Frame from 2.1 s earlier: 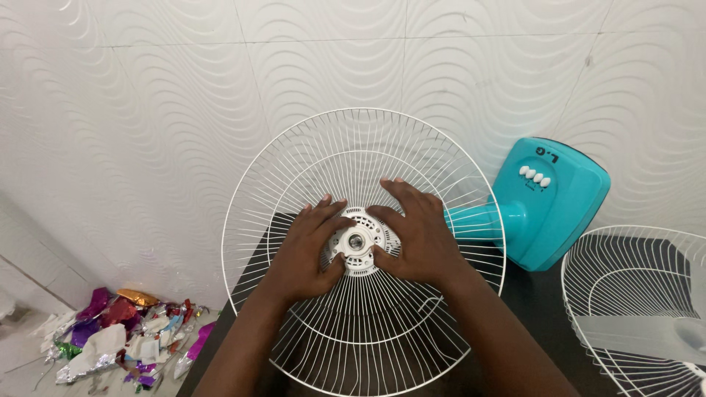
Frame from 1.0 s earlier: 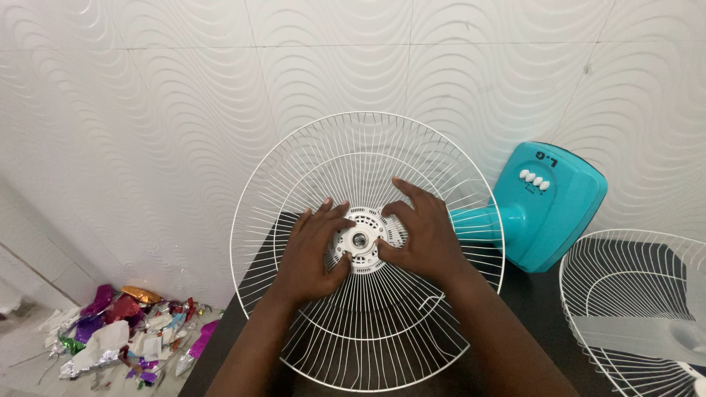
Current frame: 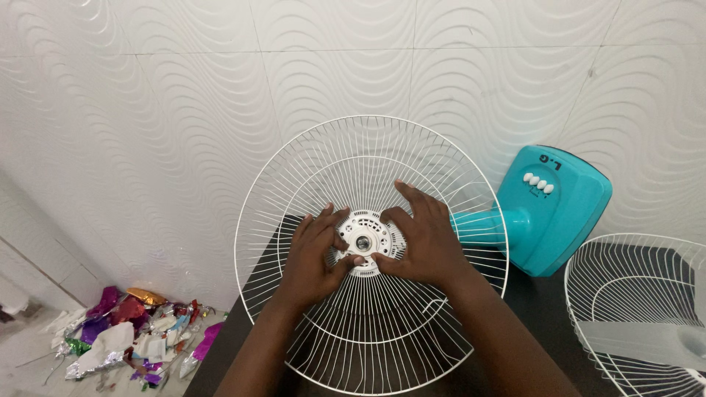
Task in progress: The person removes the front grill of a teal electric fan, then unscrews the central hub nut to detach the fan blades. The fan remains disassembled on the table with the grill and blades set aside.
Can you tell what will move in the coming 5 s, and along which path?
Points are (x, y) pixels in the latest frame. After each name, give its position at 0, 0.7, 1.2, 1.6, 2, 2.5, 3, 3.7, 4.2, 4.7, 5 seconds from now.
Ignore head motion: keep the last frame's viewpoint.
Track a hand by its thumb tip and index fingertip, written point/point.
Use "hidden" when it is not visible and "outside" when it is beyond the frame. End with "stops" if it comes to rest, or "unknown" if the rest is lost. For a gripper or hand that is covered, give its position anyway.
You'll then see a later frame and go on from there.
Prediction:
left hand: (363, 261)/(342, 252) (364, 263)/(353, 227) (359, 260)/(349, 228) (362, 261)/(343, 247) (363, 260)/(350, 230) (365, 263)/(348, 235) (365, 263)/(345, 247) (365, 264)/(345, 239) (364, 264)/(352, 227) (365, 265)/(345, 241) (365, 265)/(344, 250)
right hand: (376, 260)/(384, 219) (383, 241)/(389, 216) (382, 242)/(390, 217) (375, 248)/(389, 218) (380, 253)/(385, 220) (378, 238)/(388, 217) (382, 255)/(386, 218) (379, 240)/(388, 219) (382, 254)/(387, 219) (380, 240)/(388, 219) (383, 250)/(388, 219)

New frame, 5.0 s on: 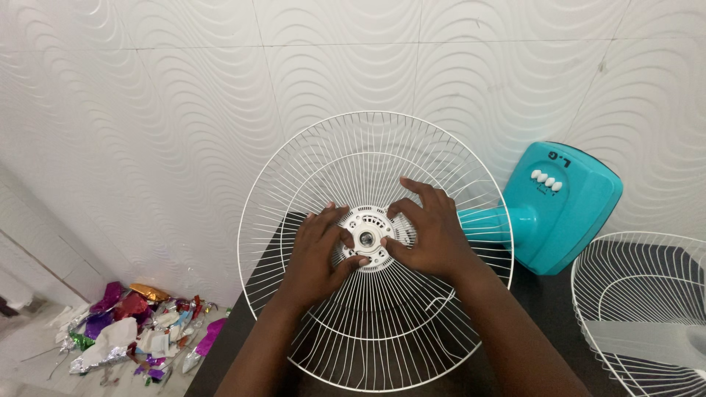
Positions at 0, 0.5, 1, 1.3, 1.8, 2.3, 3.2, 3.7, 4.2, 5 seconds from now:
left hand: (369, 263)/(348, 247) (369, 261)/(357, 221) (368, 263)/(347, 246) (369, 262)/(357, 220) (369, 262)/(349, 235) (369, 262)/(359, 222) (370, 262)/(346, 245) (369, 261)/(348, 240) (369, 261)/(351, 228) (369, 262)/(358, 222)

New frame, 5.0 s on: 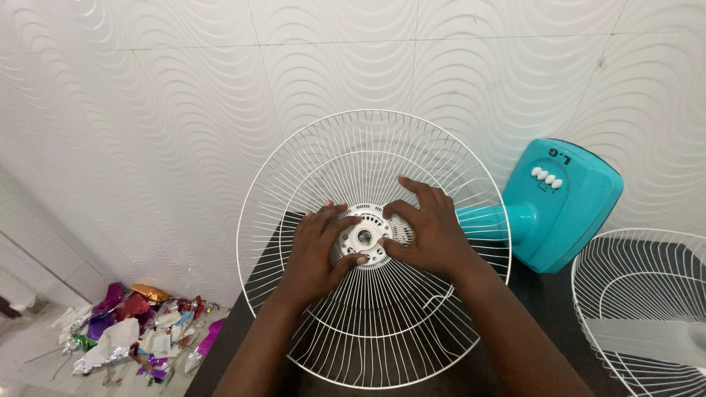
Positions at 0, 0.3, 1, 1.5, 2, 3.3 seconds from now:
left hand: (367, 260)/(356, 220) (369, 260)/(348, 230) (367, 259)/(349, 227) (368, 258)/(347, 232) (366, 259)/(345, 241) (366, 257)/(346, 234)
right hand: (386, 246)/(387, 217) (383, 235)/(388, 216) (385, 250)/(387, 218) (382, 238)/(387, 216) (380, 255)/(388, 216) (374, 259)/(387, 216)

